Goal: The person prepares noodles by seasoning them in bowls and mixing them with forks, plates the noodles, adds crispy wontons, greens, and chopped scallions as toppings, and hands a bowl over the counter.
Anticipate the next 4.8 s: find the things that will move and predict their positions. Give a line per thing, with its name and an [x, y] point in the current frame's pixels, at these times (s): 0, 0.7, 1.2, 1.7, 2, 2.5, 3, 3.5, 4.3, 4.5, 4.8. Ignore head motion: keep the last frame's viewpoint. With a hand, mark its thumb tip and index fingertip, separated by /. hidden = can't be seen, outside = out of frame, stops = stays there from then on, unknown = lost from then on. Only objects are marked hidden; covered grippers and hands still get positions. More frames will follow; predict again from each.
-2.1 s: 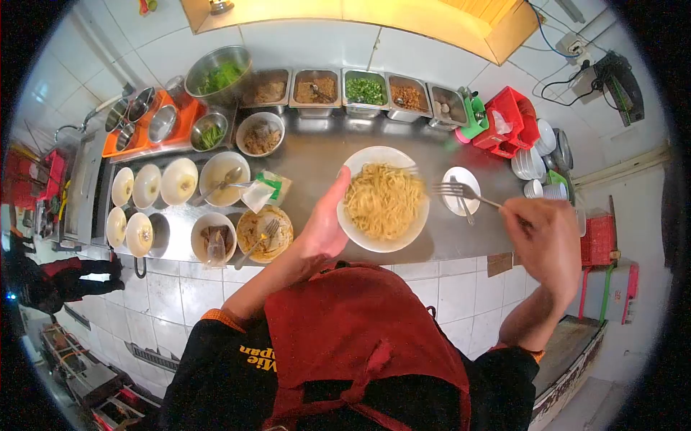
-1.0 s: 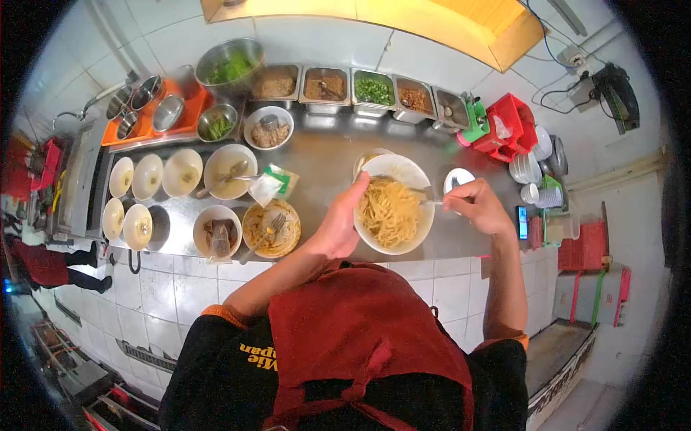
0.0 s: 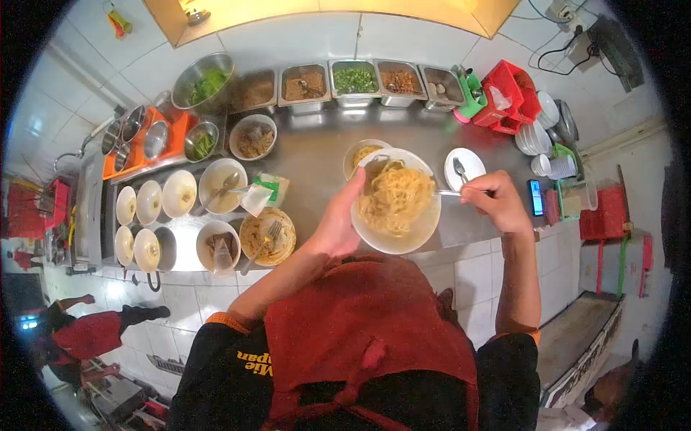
white mixing bowl: [395, 201] [474, 167] [476, 148] [482, 151] [449, 160] [207, 188] [145, 256] [177, 247] stops
large metal fork: [445, 193] [484, 188] [476, 191] [482, 190] [483, 192] [457, 162] [318, 204] [285, 226] [242, 198] [235, 200] [232, 197]
portion of yellow noodles: [396, 199] [462, 175] stops
left hand: [359, 168]/[393, 171] [476, 152]/[465, 156] [481, 156]/[472, 137] [485, 160]/[482, 137] [442, 152]/[431, 148] [181, 205]/[190, 182] [135, 276]/[142, 269] [171, 262]/[179, 257] [221, 273]/[216, 269] [214, 274]/[214, 276] [209, 263]/[212, 267]
right hand: [463, 196]/[461, 201] [497, 193]/[495, 198] [494, 186]/[492, 189] [497, 194]/[497, 189] [498, 192]/[496, 186] [475, 183]/[472, 179] [335, 220]/[333, 215] [288, 235]/[287, 230] [241, 208]/[243, 200] [240, 215]/[243, 207] [229, 266]/[232, 255]

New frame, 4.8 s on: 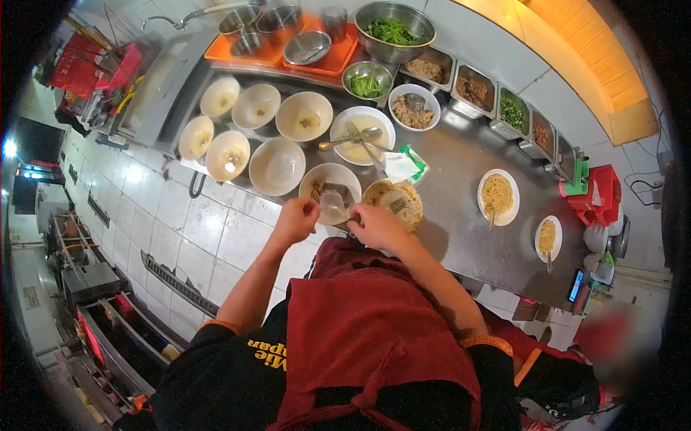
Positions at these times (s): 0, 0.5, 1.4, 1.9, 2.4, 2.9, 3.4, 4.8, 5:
clear packet of dark sauce: [334, 201] [280, 163] [280, 172] stops
white bowl with painted side: [329, 192] [329, 192] [330, 194] [360, 183] [531, 203] [524, 188] [531, 188] [537, 227] [535, 233]
brown wonton pieces: hidden [327, 199] [333, 200] [357, 190] [528, 203] [512, 188] [509, 195] [505, 200] [505, 200]
left hand: [320, 208]/[318, 213] [269, 163]/[272, 169] [314, 213]/[317, 210] [328, 197]/[334, 197] [501, 205]/[493, 202] [495, 199]/[491, 179] [497, 184]/[503, 172] [491, 181]/[494, 178] [503, 184]/[507, 182]
right hand: [353, 223]/[356, 213] [335, 243]/[337, 247] [394, 231]/[385, 236] [439, 224]/[427, 212] [545, 217]/[543, 203] [534, 205]/[542, 185] [532, 208]/[549, 188] [536, 244]/[537, 236] [534, 250]/[535, 243]

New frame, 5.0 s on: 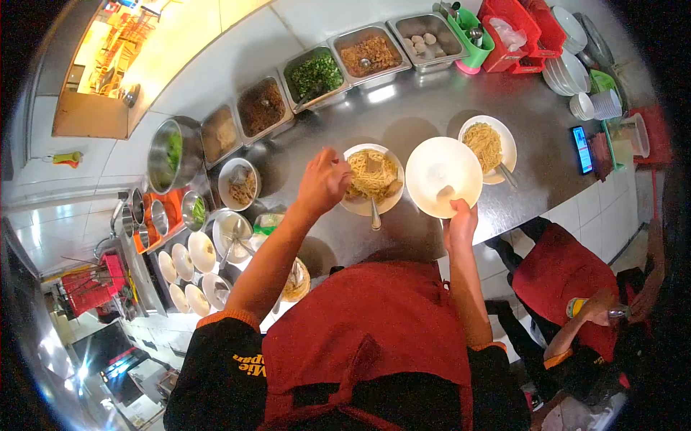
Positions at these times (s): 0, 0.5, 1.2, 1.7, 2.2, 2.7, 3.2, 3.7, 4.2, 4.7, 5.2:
large metal fork: [244, 245] [244, 245] [244, 245] [244, 245] [244, 245] [244, 245] [241, 243] [233, 245] [403, 221] [398, 207] [395, 196]
white bowl with painted side: [444, 177] [444, 185] [343, 255] [208, 326] [195, 344] [245, 305] [247, 288] stops
left hand: [344, 178]/[346, 171] [357, 196]/[351, 187] [302, 263]/[325, 251] [183, 328]/[197, 307] [194, 356]/[199, 344] [239, 315]/[254, 305] [247, 297]/[256, 294] [242, 311]/[248, 312] [272, 246]/[272, 243] [326, 239]/[326, 234] [295, 236]/[297, 235]
right hand: [453, 201]/[459, 182] [454, 205]/[458, 189] [376, 251]/[370, 233] [273, 323]/[264, 309] [272, 316]/[273, 304] [283, 321]/[293, 319] [241, 260]/[243, 253] [238, 257]/[249, 255] [405, 242]/[418, 239] [401, 217]/[415, 216] [404, 213]/[413, 208]

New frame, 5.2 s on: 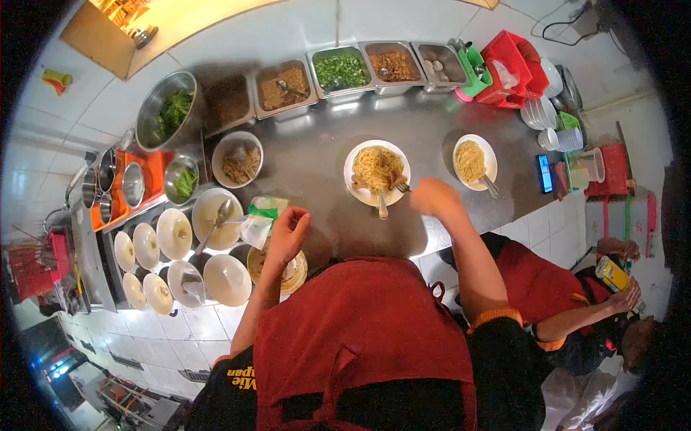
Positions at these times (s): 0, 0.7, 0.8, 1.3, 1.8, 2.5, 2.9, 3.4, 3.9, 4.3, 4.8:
large metal fork: [406, 189] [403, 186] [407, 185] [405, 192] [412, 199] [396, 184] [417, 188] [382, 195] [382, 191] [375, 193] [403, 188]
left hand: [308, 216]/[308, 217] [319, 220]/[317, 221] [318, 222]/[316, 223] [322, 223]/[321, 223] [310, 224]/[310, 224] [313, 223]/[312, 222] [316, 216]/[315, 218] [348, 199]/[343, 196] [352, 195]/[343, 186] [348, 179]/[343, 173] [381, 165]/[378, 158]
right hand: [420, 201]/[423, 199] [419, 204]/[421, 208] [424, 203]/[425, 207] [418, 202]/[420, 202] [424, 211]/[424, 217] [412, 197]/[414, 202] [433, 201]/[434, 207] [396, 206]/[398, 209] [402, 200]/[405, 203] [395, 199]/[400, 204] [424, 194]/[427, 200]

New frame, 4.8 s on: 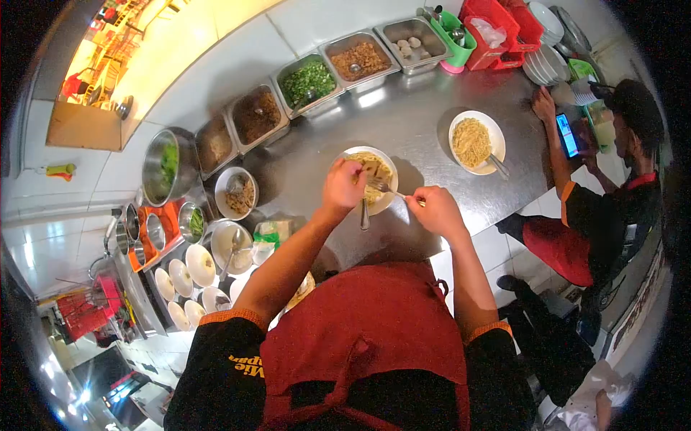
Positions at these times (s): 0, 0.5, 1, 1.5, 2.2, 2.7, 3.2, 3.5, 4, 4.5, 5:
large metal fork: [393, 192] [411, 167] [387, 174] [399, 179] [329, 187] [253, 258] [247, 256] stops
clear packet of dark sauce: [222, 303] [222, 303] [222, 303] [222, 303] [222, 303] [222, 303] [220, 307] [203, 306] [322, 257] [357, 260] [359, 262]
left hand: [364, 173]/[358, 166] [364, 172]/[358, 163] [300, 226]/[292, 221] [355, 172]/[347, 162] [290, 283]/[292, 273] [258, 330]/[262, 327] [220, 321]/[219, 321] [190, 324]/[191, 325] [307, 273]/[306, 272] [344, 270]/[340, 261] [350, 269]/[350, 265]
right hand: [410, 197]/[418, 202] [421, 175]/[427, 183] [398, 187]/[407, 192] [401, 188]/[413, 190] [349, 206]/[357, 214] [251, 273]/[258, 276] [296, 276]/[300, 277] [294, 296]/[297, 291] [307, 300]/[308, 280] [365, 264]/[364, 257] [360, 267]/[359, 260]

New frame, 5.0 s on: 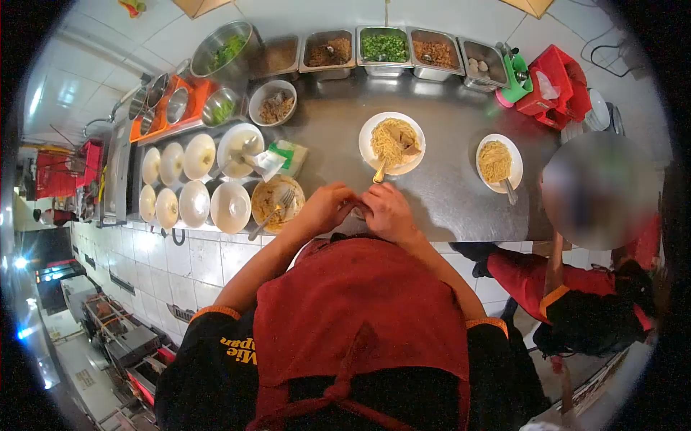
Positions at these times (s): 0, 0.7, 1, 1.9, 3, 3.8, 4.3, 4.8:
clear packet of dark sauce: [357, 211] [355, 215] [355, 217] [362, 208] [402, 210] [433, 197] [481, 231] [512, 281]
left hand: [353, 205]/[355, 201] [351, 206]/[350, 207] [351, 204]/[348, 206] [345, 192]/[343, 194] [388, 214]/[397, 214] [408, 196]/[406, 198] [567, 181]/[568, 174] [586, 185]/[591, 173]
right hand: [363, 207]/[365, 200] [361, 216]/[362, 214] [360, 213]/[362, 214] [377, 212]/[376, 206] [418, 210]/[419, 206] [465, 213]/[466, 209] [506, 248]/[509, 242] [527, 293]/[529, 292]

